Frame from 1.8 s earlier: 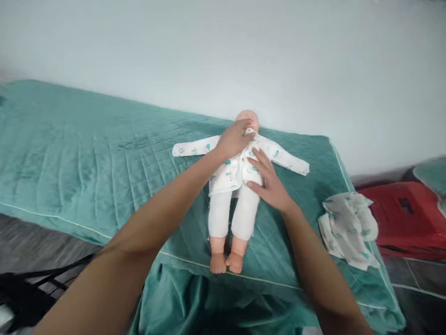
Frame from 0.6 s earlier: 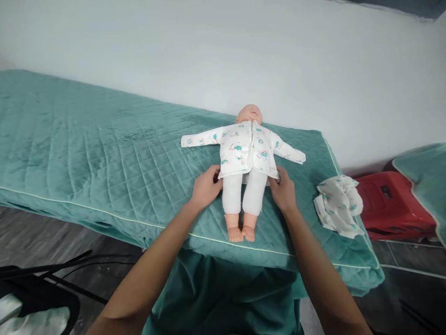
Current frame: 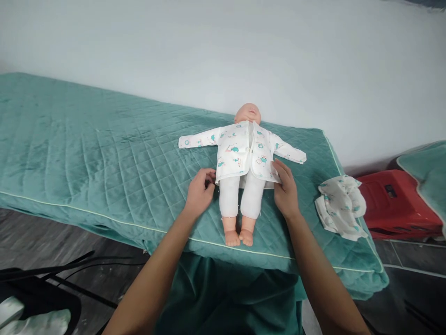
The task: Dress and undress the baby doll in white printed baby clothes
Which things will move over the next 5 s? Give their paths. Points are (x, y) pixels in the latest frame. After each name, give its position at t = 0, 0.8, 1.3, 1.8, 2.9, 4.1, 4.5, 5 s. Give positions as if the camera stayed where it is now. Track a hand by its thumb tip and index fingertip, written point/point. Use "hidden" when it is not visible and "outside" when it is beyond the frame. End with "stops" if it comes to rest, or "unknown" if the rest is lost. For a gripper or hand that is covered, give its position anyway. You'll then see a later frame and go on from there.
white printed baby shirt: (246, 151) (245, 149) (251, 145) (251, 146) (247, 137) (252, 142) stops
baby doll: (244, 173) (244, 171) (248, 165) stops
left hand: (211, 185)/(217, 175) (228, 134)/(235, 136) (225, 134)/(230, 135) (195, 133)/(193, 130) (247, 151)/(246, 144) (217, 165)/(213, 153) (222, 169)/(221, 157) (219, 169)/(220, 160)
right hand: (277, 185)/(271, 164) (270, 143)/(261, 143) (289, 146)/(288, 146) unknown

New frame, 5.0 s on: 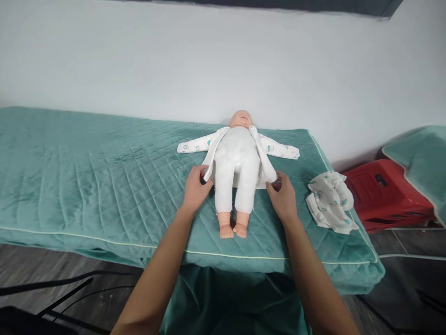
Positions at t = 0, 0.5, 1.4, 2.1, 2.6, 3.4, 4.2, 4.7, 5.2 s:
white printed baby pants: (330, 201) (329, 200) (233, 182) hidden (238, 243) (240, 221) (243, 214) (236, 222) (238, 214)
left hand: (209, 179)/(209, 170) (211, 178)/(214, 169) (165, 144)/(174, 134) unknown
right hand: (268, 184)/(274, 173) (326, 192)/(341, 190) (259, 184)/(257, 189) unknown

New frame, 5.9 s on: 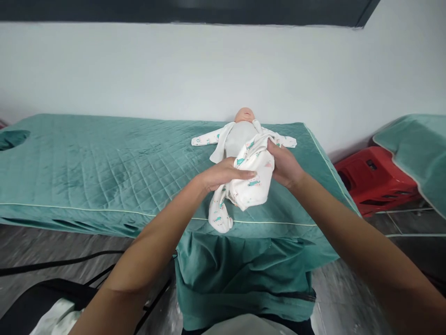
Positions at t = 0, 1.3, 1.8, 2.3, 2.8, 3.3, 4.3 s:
white printed baby pants: (247, 179) (240, 207) (240, 204) (242, 200) (245, 185) (239, 181) (236, 183)
left hand: (254, 171)/(256, 167) (251, 195)/(252, 195) (250, 197)/(253, 197) (258, 191)/(262, 189) (260, 164)/(257, 163) (245, 152)/(241, 157) (242, 149)/(237, 154)

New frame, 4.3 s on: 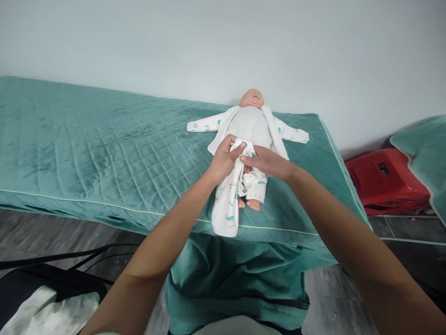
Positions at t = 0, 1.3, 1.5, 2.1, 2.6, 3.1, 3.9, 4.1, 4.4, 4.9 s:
white printed baby pants: (237, 184) (247, 192) (251, 197) (244, 198) (243, 195) (241, 176) (246, 169) (247, 174) stops
left hand: (248, 143)/(241, 148) (246, 190)/(244, 188) (247, 205)/(246, 200) (229, 203)/(224, 203) (221, 180)/(222, 177) (228, 147)/(230, 142) (224, 151)/(228, 148) (222, 147)/(224, 144) (221, 134)/(218, 134) (203, 134)/(199, 133)
right hand: (238, 164)/(242, 162) (244, 174)/(240, 175) (245, 179)/(241, 178) (239, 187)/(243, 182) (239, 180)/(240, 180) (245, 165)/(248, 167) (262, 135)/(266, 140) (261, 136)/(263, 141) (279, 133)/(281, 134) (293, 144)/(296, 144)

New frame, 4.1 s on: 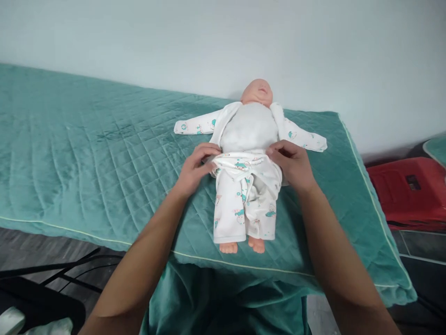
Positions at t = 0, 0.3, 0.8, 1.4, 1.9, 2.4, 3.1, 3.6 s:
white printed baby shirt: (250, 130) (249, 136) (249, 141) (249, 132) stops
left hand: (216, 159)/(218, 155) (217, 138)/(213, 138) (194, 138)/(189, 136) (238, 166)/(237, 164) (236, 170)/(232, 169) (228, 140)/(219, 146) (219, 167)/(223, 155) (222, 161)/(223, 158)
right hand: (267, 148)/(270, 154) (292, 141)/(294, 143) (308, 155)/(311, 155) (252, 175)/(257, 170) (259, 182)/(266, 176) (276, 145)/(283, 152) (276, 155)/(280, 155) (276, 163)/(277, 158)

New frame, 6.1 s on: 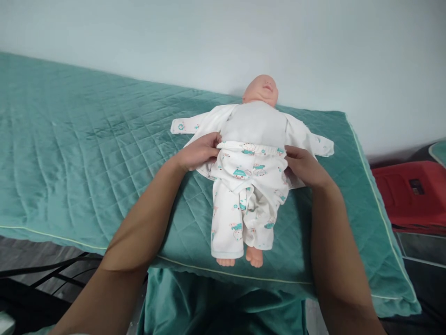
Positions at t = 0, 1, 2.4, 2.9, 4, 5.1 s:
left hand: (224, 159)/(222, 147) (228, 157)/(232, 151) (224, 141)/(223, 140) (240, 155)/(236, 145) (233, 124)/(229, 127) (222, 147)/(222, 143)
right hand: (275, 161)/(279, 163) (275, 158)/(272, 153) (284, 149)/(290, 144) (266, 159)/(276, 152) (286, 125)/(289, 131) (283, 146)/(286, 144)

